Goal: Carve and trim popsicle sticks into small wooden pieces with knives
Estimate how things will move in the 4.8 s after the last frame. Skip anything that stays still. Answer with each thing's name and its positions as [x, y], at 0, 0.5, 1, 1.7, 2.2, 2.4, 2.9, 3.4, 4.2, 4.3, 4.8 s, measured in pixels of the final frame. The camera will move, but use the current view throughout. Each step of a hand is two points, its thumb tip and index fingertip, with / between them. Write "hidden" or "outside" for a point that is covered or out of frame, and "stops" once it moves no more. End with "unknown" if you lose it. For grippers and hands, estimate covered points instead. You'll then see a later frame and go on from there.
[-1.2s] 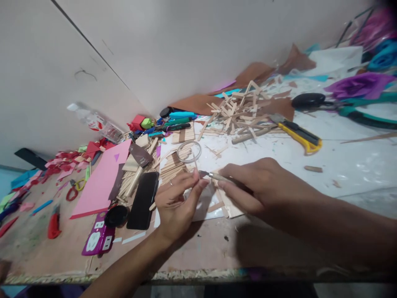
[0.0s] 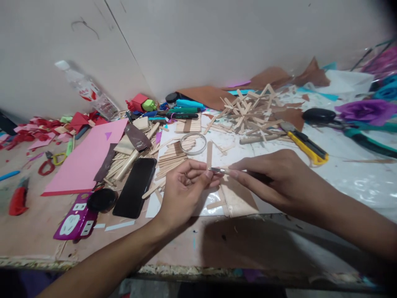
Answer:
wooden-handled carving knife: [239, 173] [238, 174] [236, 180] [247, 171] [243, 146] [255, 148] [282, 155] [272, 157] [263, 167] stops
popsicle stick: [209, 161] [209, 163] [205, 162] [216, 164] [225, 178] [224, 180] [224, 186] [227, 186] stops
left hand: [218, 170]/[210, 171] [215, 172]/[210, 170] [211, 176]/[209, 171] [214, 177]/[214, 178] [222, 194]/[228, 196] [222, 193]/[226, 187] [220, 191]/[224, 198] [222, 191]/[229, 192] stops
right hand: [236, 174]/[229, 178] [236, 173]/[231, 181] [230, 178]/[228, 185] [240, 176]/[234, 178] [250, 150]/[232, 153] [248, 147]/[239, 137] [275, 121]/[243, 156] [299, 111]/[259, 167] [284, 141]/[256, 188] [293, 132]/[256, 187] [311, 132]/[259, 193]

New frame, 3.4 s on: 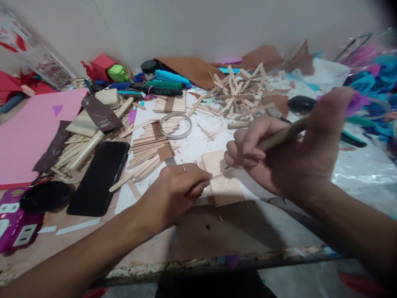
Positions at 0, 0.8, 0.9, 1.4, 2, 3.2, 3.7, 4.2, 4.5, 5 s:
wooden-handled carving knife: [273, 141] [264, 152] [263, 152] [263, 154] [267, 155] [262, 160] [258, 161] [256, 164] [240, 165] [244, 161]
popsicle stick: [213, 175] [213, 176] [213, 176] [214, 177] [215, 177] [214, 183] [213, 184] [212, 184] [214, 185] [216, 186]
left hand: [207, 181]/[214, 181] [209, 180]/[214, 181] [209, 180]/[213, 181] [210, 181]/[214, 182] [211, 182]/[215, 182] [209, 191]/[213, 198] [209, 191]/[212, 199] [210, 190]/[213, 200] [210, 191]/[214, 200] [212, 188]/[215, 200]
right hand: [313, 80]/[257, 153] [310, 111]/[248, 177] [320, 99]/[250, 176] [338, 102]/[253, 184] [346, 101]/[258, 187] [310, 109]/[248, 193] [290, 117]/[243, 191] [291, 115]/[240, 194] [251, 127]/[243, 195] [258, 113]/[245, 174]

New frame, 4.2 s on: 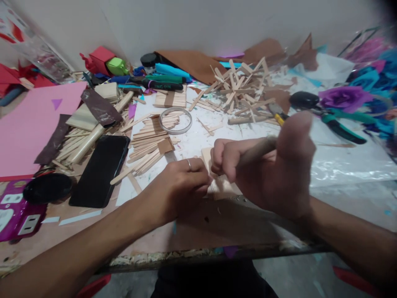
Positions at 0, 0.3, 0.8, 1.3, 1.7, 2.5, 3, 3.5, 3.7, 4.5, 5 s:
wooden-handled carving knife: [253, 154] [238, 156] [242, 151] [241, 147] [219, 140] [250, 120] [267, 110] [240, 129] [239, 130] [229, 136] [250, 130]
right hand: [288, 104]/[237, 185] [249, 118]/[240, 185] [256, 101]/[243, 166] [248, 93]/[242, 160] [213, 89]/[225, 145] [200, 85]/[216, 134] [299, 39]/[274, 117] [247, 72]/[242, 143] [240, 74]/[242, 144] [228, 78]/[231, 148] [266, 77]/[245, 144]

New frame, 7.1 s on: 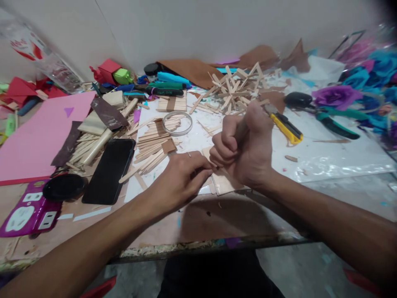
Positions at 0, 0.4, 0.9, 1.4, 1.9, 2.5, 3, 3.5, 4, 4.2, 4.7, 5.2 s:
wooden-handled carving knife: [241, 132] [244, 133] [244, 131] [236, 136] [220, 131] [212, 129] [241, 127] [240, 133] [232, 139] [229, 142] [241, 133] [228, 143]
popsicle stick: [215, 169] [216, 169] [217, 171] [215, 175] [214, 180] stops
left hand: [210, 171]/[214, 176] [212, 171]/[212, 178] [214, 174]/[218, 179] [211, 176]/[216, 183] [213, 175]/[213, 184] [210, 177]/[214, 185] [211, 177]/[215, 182] [211, 177]/[216, 182] [211, 177]/[218, 183] [213, 178]/[219, 184] [210, 176]/[215, 185] [210, 178]/[222, 182]
right hand: [254, 82]/[242, 151] [262, 75]/[245, 150] [263, 70]/[244, 148] [254, 78]/[238, 155] [217, 85]/[225, 140] [206, 88]/[219, 137] [257, 51]/[237, 119] [244, 68]/[246, 148] [229, 84]/[239, 156] [221, 94]/[232, 160] [228, 82]/[245, 149] [215, 95]/[237, 161]

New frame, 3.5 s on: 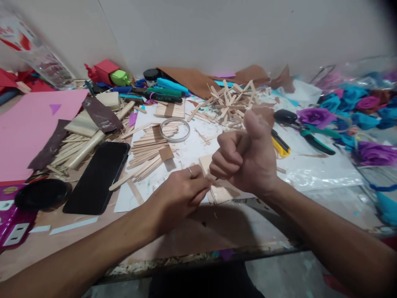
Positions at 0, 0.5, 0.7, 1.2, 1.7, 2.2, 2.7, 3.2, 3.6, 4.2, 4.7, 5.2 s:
wooden-handled carving knife: [243, 147] [237, 153] [233, 156] [244, 148] [234, 157] [273, 131] [240, 154] [240, 155] [245, 147] [239, 149] [245, 147] [237, 160]
left hand: [209, 186]/[213, 191] [209, 186]/[216, 192] [210, 187]/[216, 194] [208, 185]/[212, 195] [207, 187]/[219, 192] [208, 186]/[207, 197] [211, 189]/[223, 190] [209, 187]/[218, 193] [209, 186]/[214, 195] [210, 190]/[219, 195] [209, 188]/[218, 194] [218, 201]/[216, 189]
right hand: [252, 91]/[247, 162] [238, 104]/[241, 169] [231, 112]/[234, 173] [237, 102]/[246, 163] [226, 114]/[240, 174] [266, 65]/[270, 150] [225, 122]/[249, 171] [222, 119]/[242, 170] [226, 116]/[250, 160] [223, 121]/[241, 165] [231, 109]/[249, 161] [221, 131]/[240, 177]

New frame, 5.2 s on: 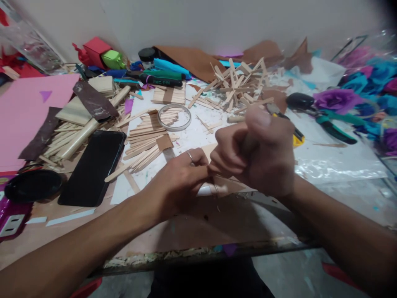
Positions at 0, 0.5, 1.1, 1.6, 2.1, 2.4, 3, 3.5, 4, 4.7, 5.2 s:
wooden-handled carving knife: [247, 145] [243, 141] [249, 137] [268, 123] [276, 118] [265, 104] [236, 135] [234, 142] [233, 145] [254, 129] [261, 143]
popsicle stick: [214, 181] [215, 182] [214, 181] [211, 187] [211, 185] [204, 143] [203, 143] [204, 146] [203, 145] [209, 144] [209, 150]
left hand: [220, 194]/[219, 181] [213, 175]/[218, 183] [208, 169]/[216, 174] [208, 192]/[213, 170] [205, 178]/[202, 181] [204, 152]/[200, 158] [203, 158]/[201, 165] [202, 165]/[200, 169] [201, 167]/[201, 170] [206, 158]/[202, 169] [204, 157]/[201, 164]
right hand: [228, 106]/[249, 167] [225, 93]/[241, 160] [251, 66]/[246, 156] [267, 56]/[269, 137] unknown

